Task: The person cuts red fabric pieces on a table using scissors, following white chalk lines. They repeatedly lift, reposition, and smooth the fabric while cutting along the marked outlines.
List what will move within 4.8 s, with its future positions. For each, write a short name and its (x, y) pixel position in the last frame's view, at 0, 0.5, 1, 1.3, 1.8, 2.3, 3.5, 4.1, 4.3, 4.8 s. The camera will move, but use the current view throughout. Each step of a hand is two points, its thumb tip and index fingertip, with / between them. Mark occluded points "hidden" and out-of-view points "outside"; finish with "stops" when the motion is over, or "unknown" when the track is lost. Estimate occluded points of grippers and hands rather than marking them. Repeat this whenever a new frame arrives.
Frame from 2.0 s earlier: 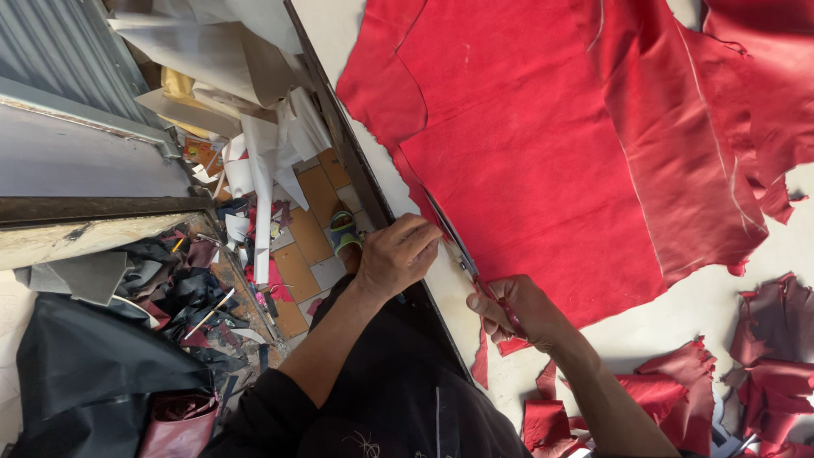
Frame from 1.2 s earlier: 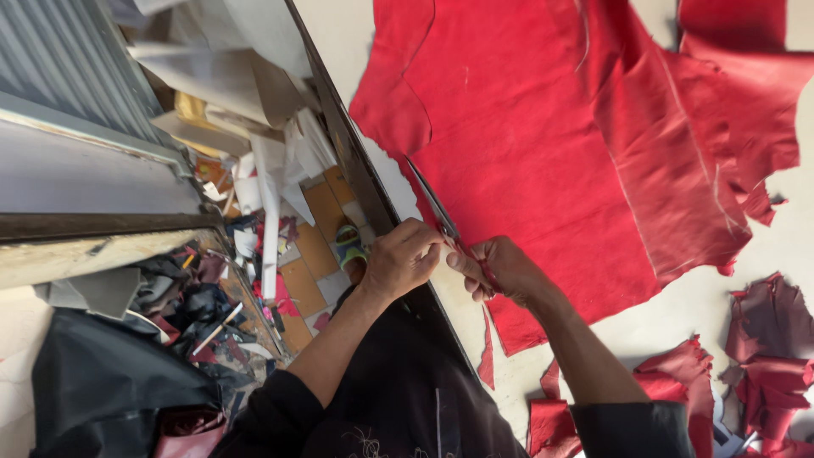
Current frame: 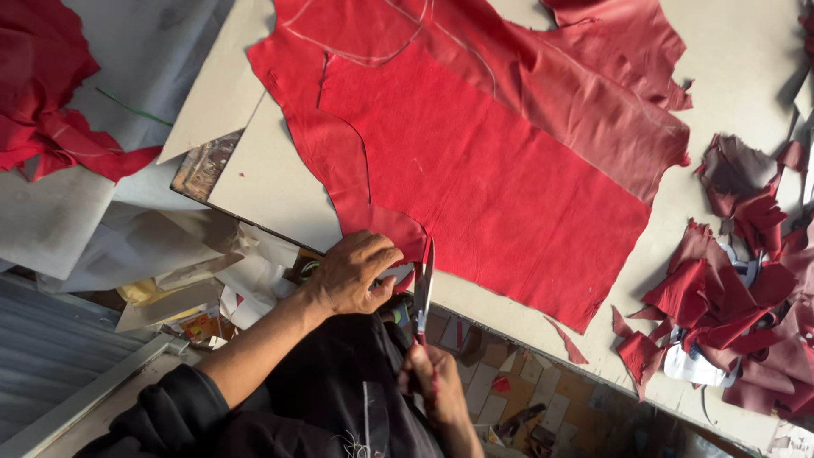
red-handled scissors: (420, 323) (405, 314) (416, 304) (424, 305) (459, 298) (462, 265) (449, 246) (498, 342) (574, 341) (620, 346)
large red hide with chalk outlines: (515, 89) (514, 90) (507, 88) (501, 92) (497, 96) (497, 93) (498, 97) (494, 106) (501, 110) (501, 110)
left hand: (390, 282)/(395, 259) (396, 277)/(398, 254) (382, 270)/(389, 260) (380, 273)/(384, 267) (405, 276)/(394, 279) (402, 269)/(397, 276) (419, 272)/(405, 268) (389, 201)/(393, 168) (435, 201)/(437, 154) (475, 228)/(486, 179)
right hand: (417, 347)/(408, 370) (389, 346)/(382, 379) (421, 327)/(413, 359) (431, 327)/(431, 358) (468, 321)/(490, 340) (481, 287)/(507, 295) (460, 278)/(494, 267) (504, 387)/(509, 393) (550, 357)/(551, 370) (593, 356)/(584, 365)

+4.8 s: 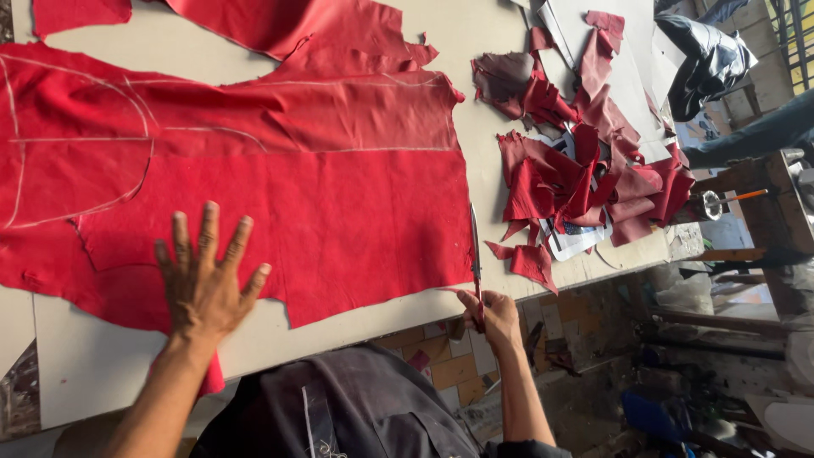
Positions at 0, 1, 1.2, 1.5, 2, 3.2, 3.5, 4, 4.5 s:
red-handled scissors: (477, 268) (503, 234) (490, 235) (489, 233) (401, 308) (251, 327) (244, 325) (237, 312) (236, 293)
large red hide with chalk outlines: (270, 125) (270, 125) (270, 125) (270, 125) (290, 123) (284, 122) (276, 122) (294, 130) (287, 136)
left hand: (269, 270)/(249, 221) (292, 268)/(269, 230) (292, 274)/(267, 237) (291, 275)/(264, 239) (226, 341)/(188, 318) (183, 340)/(178, 328) (173, 346)/(157, 324) (68, 267)/(96, 254) (66, 279)/(81, 263)
right hand: (460, 293)/(463, 302) (480, 257)/(494, 269) (468, 266)/(490, 273) (468, 265)/(484, 272) (418, 340)/(423, 343) (255, 358)/(290, 375) (249, 348)/(285, 364) (254, 328)/(292, 343) (250, 304)/(295, 311)

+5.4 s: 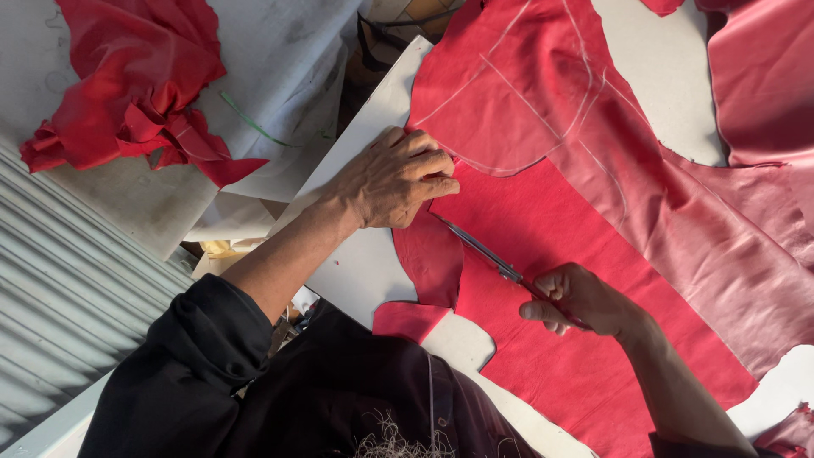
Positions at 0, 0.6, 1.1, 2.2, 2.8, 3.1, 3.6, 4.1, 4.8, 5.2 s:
red-handled scissors: (510, 274) (481, 291) (433, 258) (442, 243) (611, 455) outside (773, 448) (789, 401) (769, 387) (760, 386)
large red hide with chalk outlines: (649, 204) (645, 212) (657, 188) (666, 191) (624, 151) (650, 175) stops
left hand: (425, 183)/(448, 191) (429, 191)/(445, 179) (416, 189)/(415, 182) (421, 180)/(421, 175) (465, 216)/(456, 191) (634, 372)/(644, 351) (690, 402)/(708, 371) (692, 398)/(705, 364) (686, 397)/(695, 360) (708, 388)/(719, 345)
right hand: (521, 310)/(546, 317) (491, 316)/(492, 344) (423, 276)/(407, 305) (437, 270)/(420, 305) outside outside outside (804, 445)/outside (782, 427)/(794, 432) (765, 425)/(783, 431)

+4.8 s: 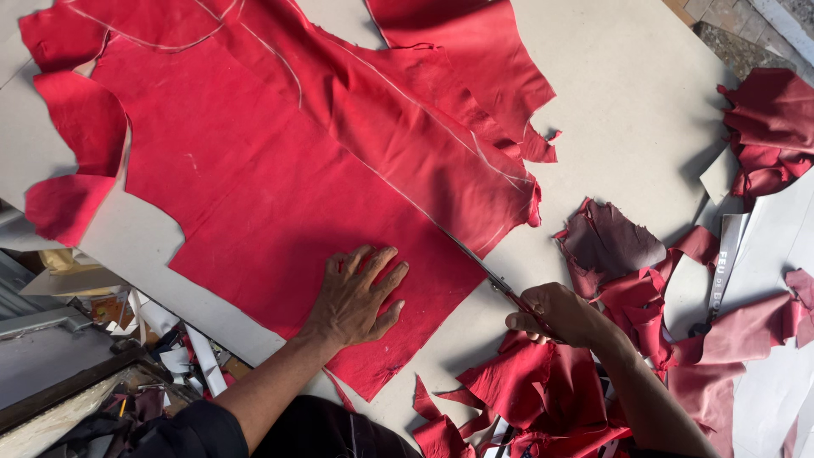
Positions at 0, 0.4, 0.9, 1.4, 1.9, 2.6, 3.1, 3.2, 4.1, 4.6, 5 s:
red-handled scissors: (499, 284) (497, 286) (495, 276) (501, 281) (489, 277) (498, 281) (484, 278) (484, 278) (461, 252) stops
bright red cut fabric panel: (286, 204) (286, 204) (286, 204) (286, 204) (286, 204) (298, 252) (293, 232) (300, 229) (293, 232) stops
left hand: (398, 304)/(399, 264) (382, 280)/(382, 233) (343, 237)/(333, 183) (340, 225)/(324, 179) (340, 220)/(317, 177) (301, 180)/(313, 157) (312, 177)/(317, 166) (314, 179)/(320, 168) (301, 177)/(311, 169) (307, 182)/(316, 186) (305, 180)/(314, 187)
right hand: (507, 320)/(533, 326) (503, 324)/(528, 329) (503, 315)/(526, 321) (510, 323)/(534, 329) (491, 310)/(520, 318) (497, 299)/(522, 305) (494, 315)/(517, 323) (492, 311)/(517, 322) (463, 285)/(496, 293) stops

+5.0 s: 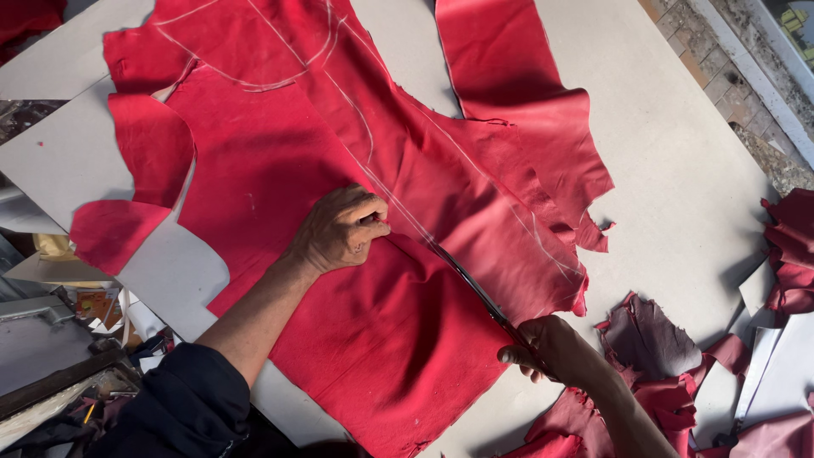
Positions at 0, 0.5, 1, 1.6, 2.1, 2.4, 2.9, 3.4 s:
red-handled scissors: (496, 314) (477, 293) (453, 269) (433, 248) (414, 228) (398, 210) (378, 191) (358, 172)
left hand: (374, 224)/(382, 232) (372, 223)/(379, 229) (368, 218)/(375, 225) (362, 219)/(366, 224) (356, 224)/(364, 222) (355, 227)/(359, 224) (355, 227)/(355, 228) (350, 225)/(352, 226)
right hand: (498, 355)/(526, 364) (478, 330)/(513, 339) (454, 310)/(492, 317) (433, 287)/(467, 299) (411, 266)/(430, 281) (397, 247)/(437, 265) (378, 226)/(417, 246) (357, 203)/(395, 225)

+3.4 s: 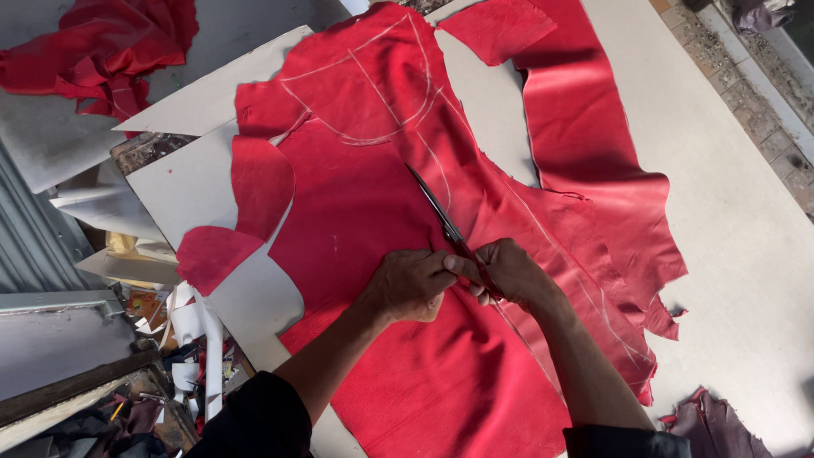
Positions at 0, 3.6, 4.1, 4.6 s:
red-handled scissors: (453, 234) (477, 225) (458, 252) (426, 228)
bright red cut fabric panel: (407, 318) hidden hidden (409, 335)
right hand: (449, 263)/(478, 288) (488, 226)/(495, 214) (455, 249)/(470, 248) (423, 244)/(444, 249)

